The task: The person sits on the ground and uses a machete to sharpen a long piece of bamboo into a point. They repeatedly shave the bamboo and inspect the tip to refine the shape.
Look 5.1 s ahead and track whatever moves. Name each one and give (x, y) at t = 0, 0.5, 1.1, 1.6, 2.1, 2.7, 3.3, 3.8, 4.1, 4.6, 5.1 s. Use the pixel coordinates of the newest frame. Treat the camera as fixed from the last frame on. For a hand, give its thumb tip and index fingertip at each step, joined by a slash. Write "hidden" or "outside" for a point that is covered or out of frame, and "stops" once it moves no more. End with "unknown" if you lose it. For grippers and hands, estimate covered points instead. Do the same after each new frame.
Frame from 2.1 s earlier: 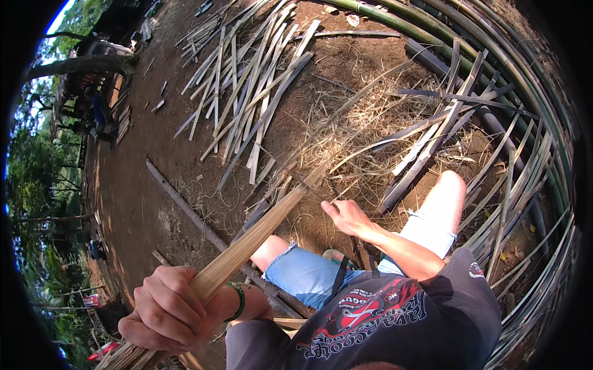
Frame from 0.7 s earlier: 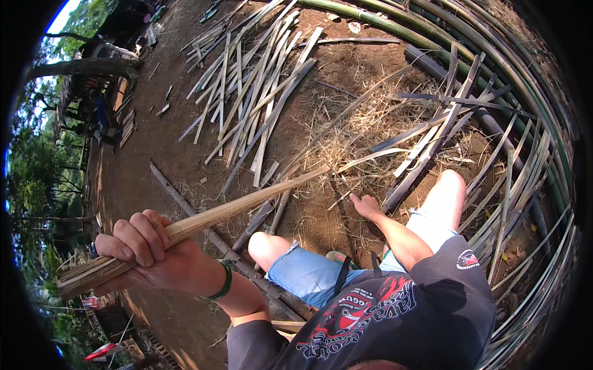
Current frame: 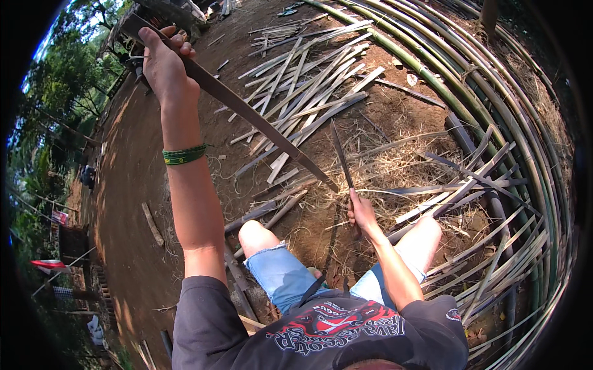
long split bamboo strip: (248, 113) (265, 103) (273, 121) (261, 140) (264, 137) (250, 124) (246, 166) (276, 174) (281, 169) (273, 164) (268, 155)
machete: (344, 165) (333, 165) (335, 181) (334, 188) (339, 200) (335, 187) (264, 156) (326, 188) (310, 184) (343, 204) (347, 213)
left hand: (145, 32)/(173, 33) (175, 27)/(212, 29) (147, 59)/(207, 58) (125, 102)/(185, 90) (127, 96)/(182, 89) (141, 78)/(189, 56) (116, 162)/(160, 126) (117, 186)/(190, 147) (118, 172)/(190, 138) (115, 146)/(171, 115) (123, 120)/(168, 98)
right hand: (353, 190)/(352, 207) (344, 195)/(341, 215) (335, 204)/(330, 225) (337, 210)/(335, 229) (337, 209)/(337, 226) (340, 209)/(339, 226) (303, 218)/(304, 231) (331, 219)/(333, 233) (331, 221)/(330, 233) (346, 222)/(346, 235) (350, 223)/(352, 237)

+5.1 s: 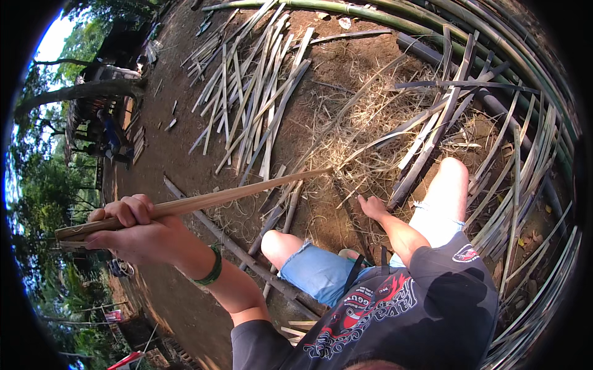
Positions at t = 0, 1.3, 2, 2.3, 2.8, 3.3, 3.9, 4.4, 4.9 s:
long split bamboo strip: (208, 201) (211, 211) (212, 216) (213, 221) stops
machete: (347, 185) (332, 188) (248, 182) (290, 183) (260, 191) (274, 199) (309, 184) (303, 191) (342, 184)
left hand: (87, 250)/(104, 211) (98, 274)/(112, 232) (104, 289)/(126, 240) (113, 302)/(134, 254) (111, 303)/(131, 255) (114, 311)/(133, 260) (106, 296)/(129, 249) stops
right hand: (355, 193)/(364, 205) (338, 201)/(346, 215) (284, 215)/(296, 223) (308, 214)/(316, 225) (298, 227)/(311, 232) (318, 217)/(327, 219) (324, 204)/(335, 212) (331, 209)/(340, 212) (348, 197)/(356, 206)

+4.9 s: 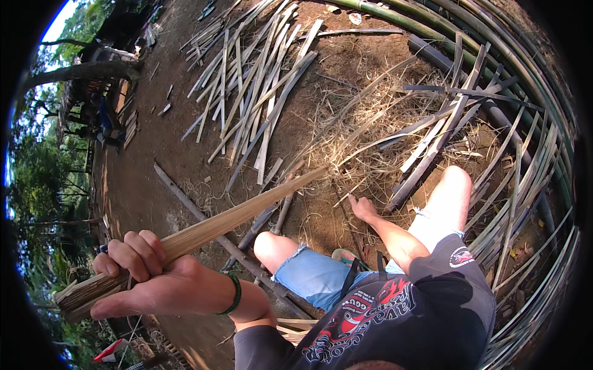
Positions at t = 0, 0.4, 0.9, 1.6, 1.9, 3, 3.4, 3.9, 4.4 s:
long split bamboo strip: (213, 228) (217, 233) (217, 233) (219, 230) (215, 223) (205, 214) (178, 188) (168, 163) (182, 149)
machete: (341, 183) (340, 183) (346, 186) (327, 180) (332, 182) (328, 185) (343, 180) (344, 182) (323, 151)
left hand: (95, 319)/(115, 264) (110, 331)/(125, 286) (110, 333)/(129, 295) (108, 331)/(125, 292) (104, 324)/(123, 280) (77, 288)/(106, 230) (74, 230)/(94, 176) (75, 146)/(89, 134) (224, 159)/(222, 148)
right hand: (347, 197)/(354, 207) (348, 196)/(358, 204) (352, 197)/(363, 207) (341, 201)/(347, 213) (343, 200)/(350, 213) (341, 205)/(347, 218) (354, 191)/(365, 201) (355, 189)/(367, 197) (336, 180)/(349, 187)

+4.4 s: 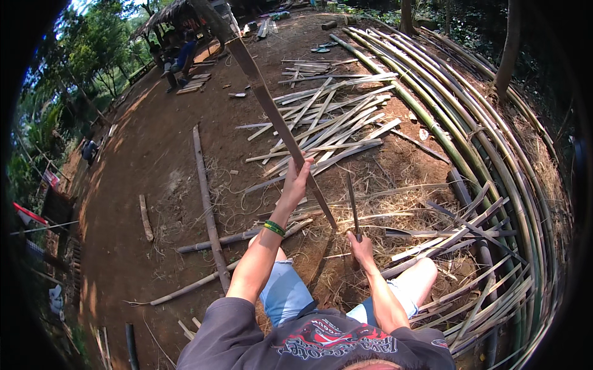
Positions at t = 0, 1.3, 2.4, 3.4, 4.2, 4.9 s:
long split bamboo strip: (283, 129) (438, 154) (419, 139) (409, 146) (412, 143) (390, 130)
machete: (354, 208) (515, 114) (531, 156) (526, 166) (522, 165) (509, 163)
left hand: (305, 159)/(306, 152) (352, 196)/(357, 197) (277, 160)/(298, 154) (287, 141)/(286, 139) (298, 135)/(300, 134) (243, 112)/(244, 115)
right hand: (349, 234)/(353, 245) (504, 114)/(499, 126) (531, 143)/(523, 160) (524, 154)/(517, 170) (524, 153)/(516, 169) (509, 151)/(503, 166)

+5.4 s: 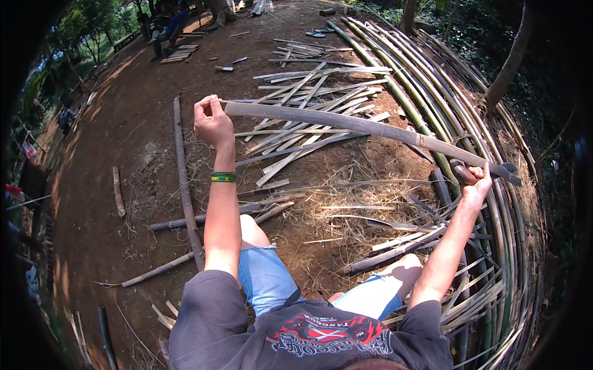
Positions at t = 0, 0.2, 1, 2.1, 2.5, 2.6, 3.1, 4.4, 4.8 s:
long split bamboo strip: (375, 129) (372, 133) (413, 137) (415, 139) (419, 140) (414, 143) (406, 134) (279, 167) (286, 165)
machete: (489, 171) (488, 173) (498, 205) (491, 203) (501, 209) (500, 205) (491, 202) (340, 206) (329, 207)
left hand: (213, 96)/(214, 98) (190, 107)/(191, 110) (310, 101)/(313, 100) (309, 100)/(309, 100) (269, 121)/(263, 116) (294, 112)/(300, 111) (330, 106)/(332, 110) (208, 132)/(234, 158) (225, 132)/(243, 156)
right hand: (488, 162)/(483, 174) (491, 167)/(486, 179) (498, 189)/(491, 199) (494, 192)/(486, 200) (503, 195)/(495, 203) (502, 194)/(495, 203) (494, 189)/(486, 198) (344, 231)/(336, 242) (336, 224)/(326, 233)

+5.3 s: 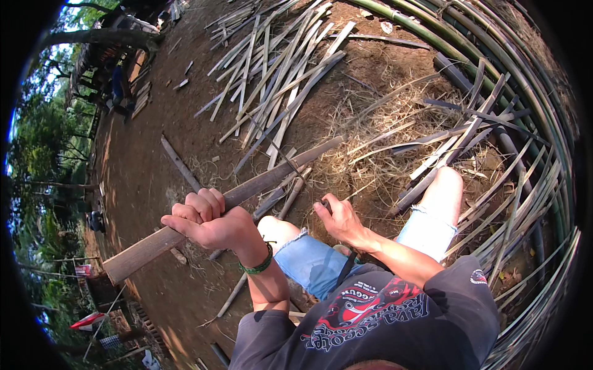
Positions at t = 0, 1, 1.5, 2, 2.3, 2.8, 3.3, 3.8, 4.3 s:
long split bamboo strip: (236, 195) (248, 194) (232, 178) (221, 175) (242, 210) (233, 206) (234, 212) (224, 210) (226, 215)
machete: (290, 165) (276, 179) (322, 161) (283, 154) (252, 180) (294, 165) (261, 196) (321, 170) (286, 188)
left hand: (163, 222)/(198, 224) (171, 224)/(212, 228) (145, 200)/(186, 194) (137, 207)/(162, 167) (162, 261)/(194, 233) (158, 255)/(186, 228) (153, 265)/(179, 244) (148, 252)/(171, 231) (149, 261)/(172, 239)
right hand: (317, 207)/(324, 206) (320, 219)/(326, 217) (335, 196)/(338, 202) (310, 204)/(315, 200) (300, 225)/(301, 223) (319, 199)/(323, 207) (309, 218)/(314, 218) (334, 187)/(341, 195) (320, 209)/(327, 209)

